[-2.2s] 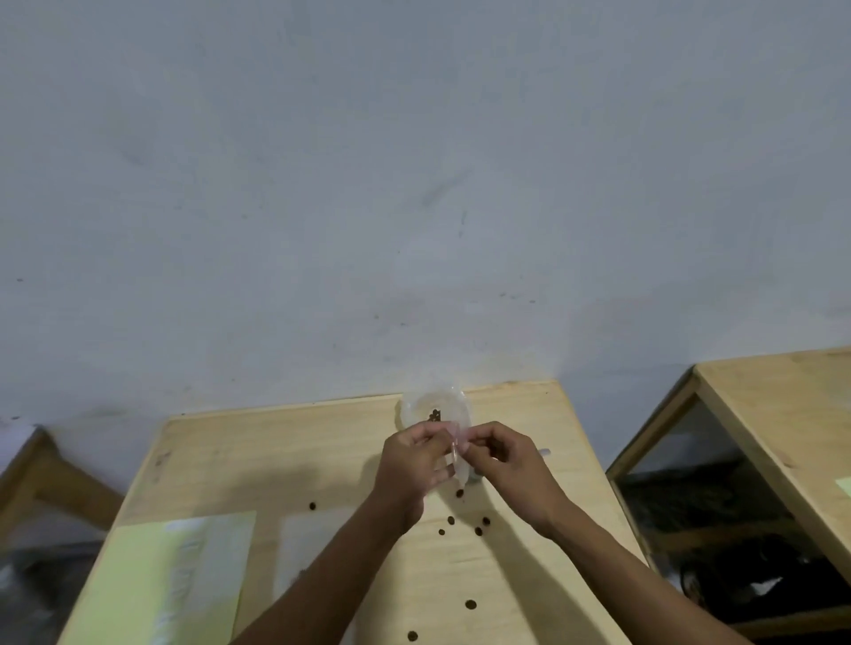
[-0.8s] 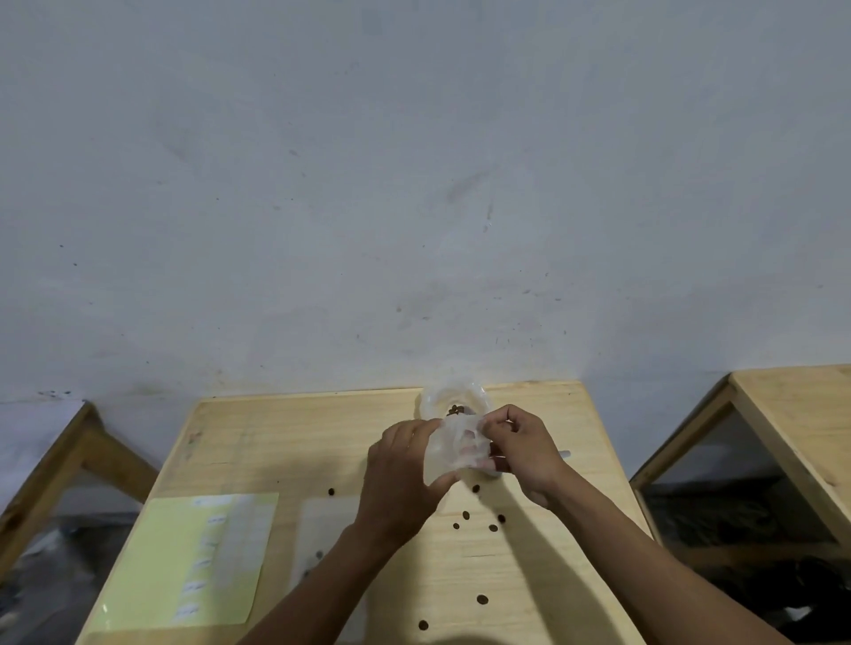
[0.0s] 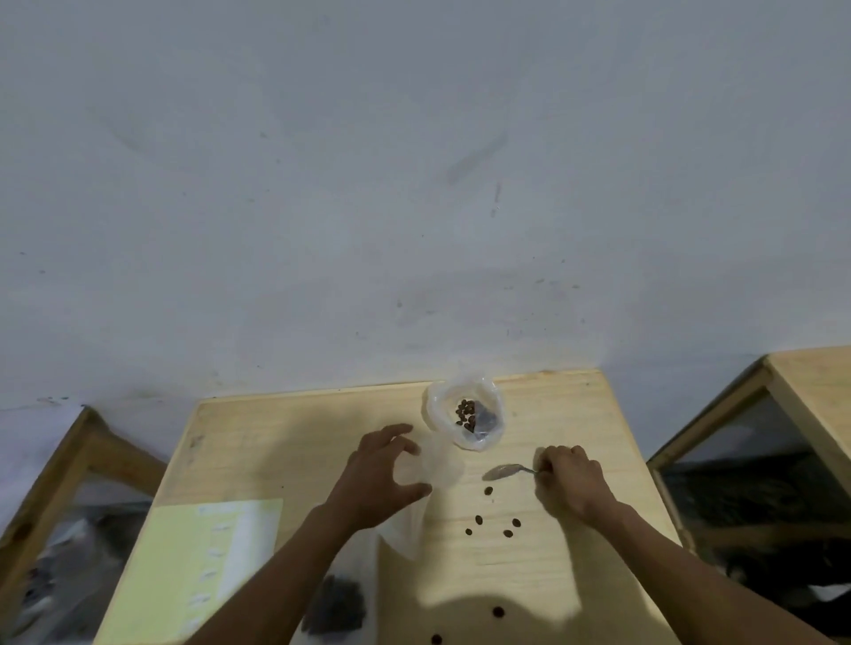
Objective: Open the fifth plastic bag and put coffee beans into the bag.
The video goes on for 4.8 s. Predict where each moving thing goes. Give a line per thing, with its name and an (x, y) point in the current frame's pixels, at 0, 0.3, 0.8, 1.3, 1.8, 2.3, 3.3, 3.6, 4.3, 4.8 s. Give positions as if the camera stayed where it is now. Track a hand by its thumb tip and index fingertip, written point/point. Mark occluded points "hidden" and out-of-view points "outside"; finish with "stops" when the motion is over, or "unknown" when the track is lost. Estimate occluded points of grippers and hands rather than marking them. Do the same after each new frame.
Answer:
clear zip bag for coffee beans: (420, 485) (437, 461) (433, 481) (462, 490) (463, 479) (458, 481) (455, 455) (448, 462) (457, 466) (458, 477)
metal spoon: (519, 469) (512, 421) (507, 435) (482, 433) (489, 448) (504, 420) (513, 422) (516, 415) (518, 398) (515, 413)
left hand: (429, 488)/(418, 452) (446, 465)/(445, 428) (443, 488)/(451, 447) (458, 505)/(458, 464) (464, 490)/(458, 445) (460, 495)/(452, 451) (463, 454)/(448, 417) (458, 465)/(443, 420) (466, 476)/(452, 414) (467, 483)/(453, 424)
right hand: (546, 476)/(541, 482) (539, 436)/(537, 440) (540, 445)/(526, 440) (505, 443)/(501, 434) (525, 459)/(509, 451) (526, 434)/(518, 424) (550, 413)/(528, 420) (558, 408)/(538, 412) (544, 414)/(542, 401) (538, 424)/(536, 418)

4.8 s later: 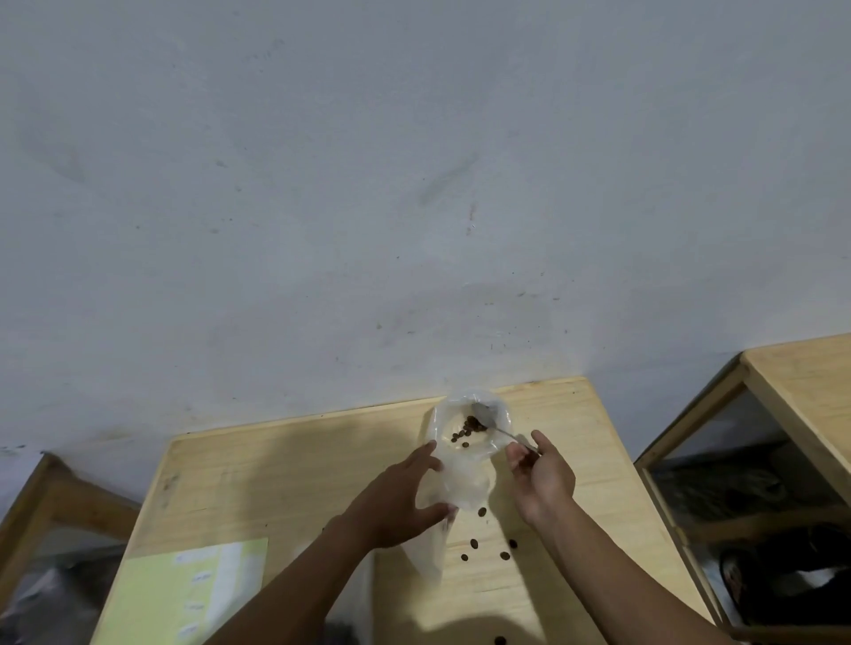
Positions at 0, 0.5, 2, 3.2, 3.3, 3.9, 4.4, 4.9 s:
clear zip bag for coffee beans: (449, 503) (452, 508) (439, 488) (442, 509) (446, 511) (457, 482) (442, 486) (442, 488)
metal spoon: (504, 431) (479, 448) (488, 441) (510, 422) (512, 423) (498, 434) (513, 425) (504, 443)
left hand: (459, 509)/(441, 447) (455, 522)/(448, 463) (450, 483)/(432, 450) (448, 520)/(445, 472) (450, 523)/(447, 473) (465, 489)/(450, 447) (453, 485)/(436, 449) (454, 487)/(438, 450)
right hand: (528, 440)/(524, 434) (506, 458)/(505, 443) (520, 432)/(499, 435) (528, 432)/(535, 423) (530, 431)/(535, 421) (523, 441)/(520, 428) (558, 421)/(541, 413) (549, 429)/(528, 427)

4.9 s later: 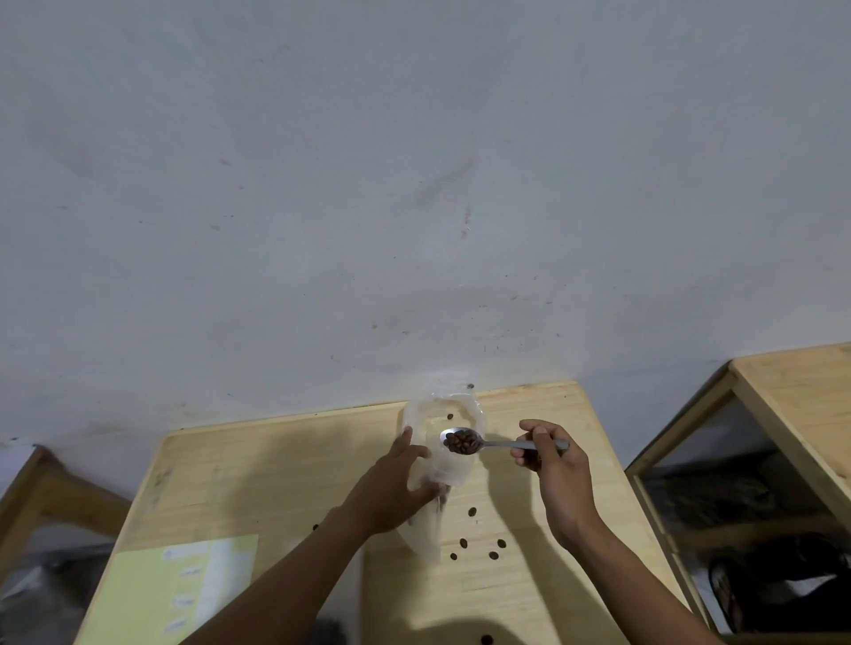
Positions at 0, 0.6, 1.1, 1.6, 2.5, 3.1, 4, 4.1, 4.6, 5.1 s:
clear zip bag for coffee beans: (433, 487) (433, 488) (451, 487) (422, 505) (424, 473) (416, 488) (417, 490) (424, 475) (437, 467) (443, 466)
metal spoon: (495, 443) (486, 435) (468, 443) (478, 429) (505, 414) (506, 405) (503, 480) stops
left hand: (445, 486)/(430, 450) (441, 487)/(427, 448) (451, 499)/(448, 450) (425, 514)/(418, 456) (428, 479)/(411, 440) (422, 478)/(403, 443) (426, 478)/(401, 438) (432, 471)/(407, 433) (402, 453)/(406, 448) (406, 432)/(404, 440)
right hand: (539, 430)/(519, 427) (518, 420)/(502, 416) (494, 447)/(490, 434) (499, 437)/(496, 418) (550, 400)/(536, 395) (555, 382)/(544, 382) (532, 447)/(548, 445) (495, 444)/(491, 433) (463, 425)/(460, 440) (473, 407)/(472, 422)

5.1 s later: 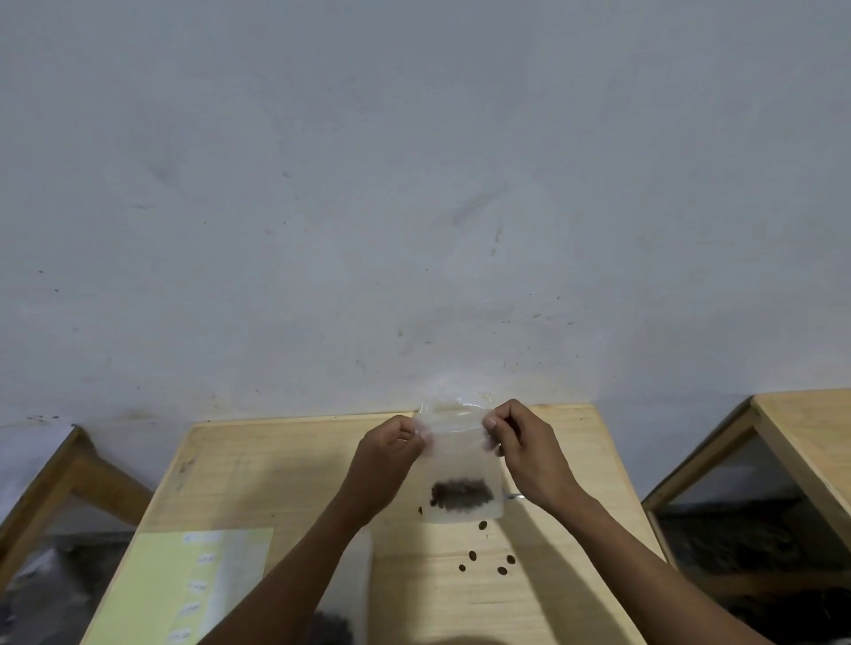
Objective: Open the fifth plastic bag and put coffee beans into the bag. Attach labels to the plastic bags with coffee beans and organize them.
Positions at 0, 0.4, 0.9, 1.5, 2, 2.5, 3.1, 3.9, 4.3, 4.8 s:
clear zip bag for coffee beans: (460, 472) (442, 459) (433, 463) (417, 466) (335, 503) (30, 618) outside outside outside (16, 564)
small white label: hidden hidden hidden hidden hidden hidden (174, 544) (94, 489) (110, 480) (137, 495)
left hand: (426, 437)/(424, 444) (434, 436)/(424, 445) (423, 432)/(416, 440) (398, 407)/(395, 420) (334, 477)/(340, 476) (48, 587)/(61, 583) outside (75, 489)/(94, 483) (93, 478)/(107, 473) (118, 491)/(132, 503)
right hand: (493, 418)/(490, 432) (451, 432)/(452, 424) (442, 430)/(445, 430) (450, 415)/(467, 428) (394, 449)/(392, 459) (236, 548)/(223, 554) (196, 545)/(193, 553) (97, 481)/(105, 466) (100, 476)/(161, 422) (128, 494)/(137, 497)

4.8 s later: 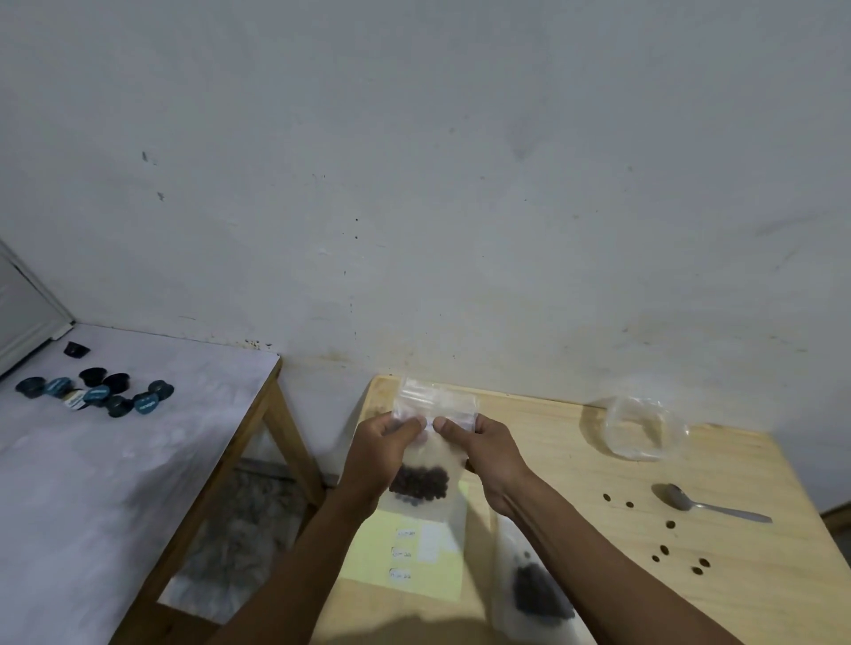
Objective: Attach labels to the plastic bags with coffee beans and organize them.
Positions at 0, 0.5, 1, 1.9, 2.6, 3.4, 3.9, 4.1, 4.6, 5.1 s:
clear zip bag for coffee beans: (425, 455) (444, 443) (441, 402) (438, 413) stops
clear zip bag with coffee beans: (535, 582) (535, 582) (535, 582) (537, 573) (436, 536) (333, 528) (408, 488) (418, 482) (414, 466) (410, 483)
small white label: (429, 423) (442, 421) (442, 397) stops
small white label: hidden hidden hidden hidden hidden (392, 473) (411, 435) (417, 430) (409, 424) (411, 443)
left hand: (422, 416)/(426, 429) (423, 458)/(415, 441) (422, 426)/(420, 416) (497, 529)/(497, 531) (414, 505)/(413, 499) (307, 495)/(308, 492) (383, 441)/(390, 432) (395, 438)/(407, 428) (386, 431)/(405, 432) (401, 438)/(404, 454)
right hand: (435, 421)/(434, 425) (471, 464)/(477, 449) (465, 439)/(470, 422) (565, 542)/(573, 547) (486, 486)/(474, 504) (415, 484)/(420, 494) (421, 432)/(414, 429) (424, 427)/(424, 425) (412, 422)/(464, 391) (407, 441)/(423, 460)

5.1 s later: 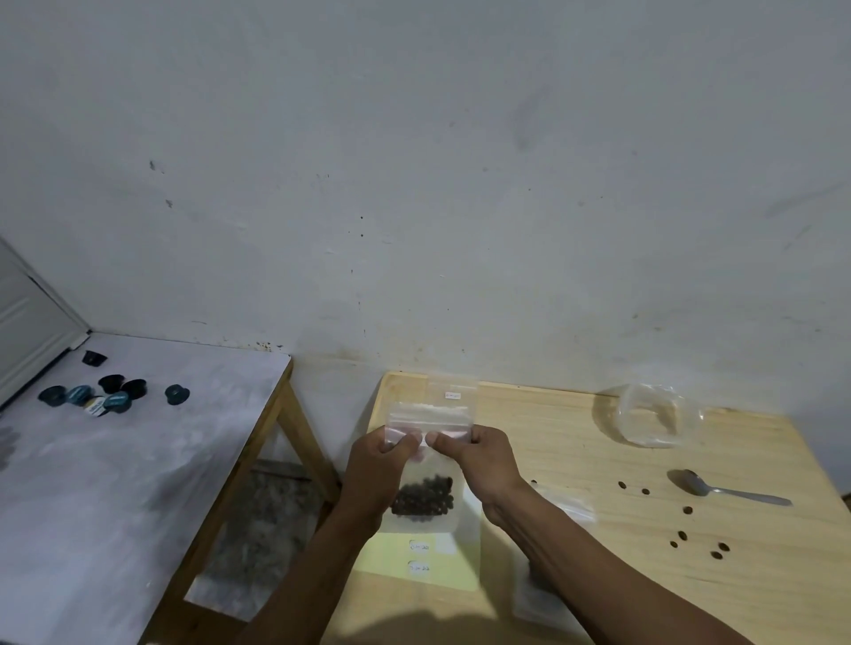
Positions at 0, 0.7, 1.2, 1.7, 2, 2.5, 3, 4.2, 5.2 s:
clear zip bag with coffee beans: (425, 476) (463, 432) (450, 394) (451, 405) stops
clear zip bag with coffee beans: (548, 572) (548, 572) (548, 572) (548, 572) (555, 558) (542, 555) (391, 525) (429, 492) (424, 492)
small white label: (424, 438) (462, 411) (449, 383) stops
left hand: (414, 432)/(418, 448) (442, 446)/(435, 428) (441, 427)/(431, 413) (453, 441)/(458, 427) (516, 515)/(508, 498) (512, 516)/(508, 507) (358, 491)/(356, 484) (400, 450)/(414, 447) (412, 444)/(416, 461)
right hand: (420, 435)/(437, 454) (490, 458)/(492, 441) (463, 419)/(473, 401) (530, 442)/(527, 421) (583, 522)/(585, 518) (577, 506)/(572, 514) (452, 496)/(446, 500) (433, 438)/(432, 441) (429, 451)/(433, 443)

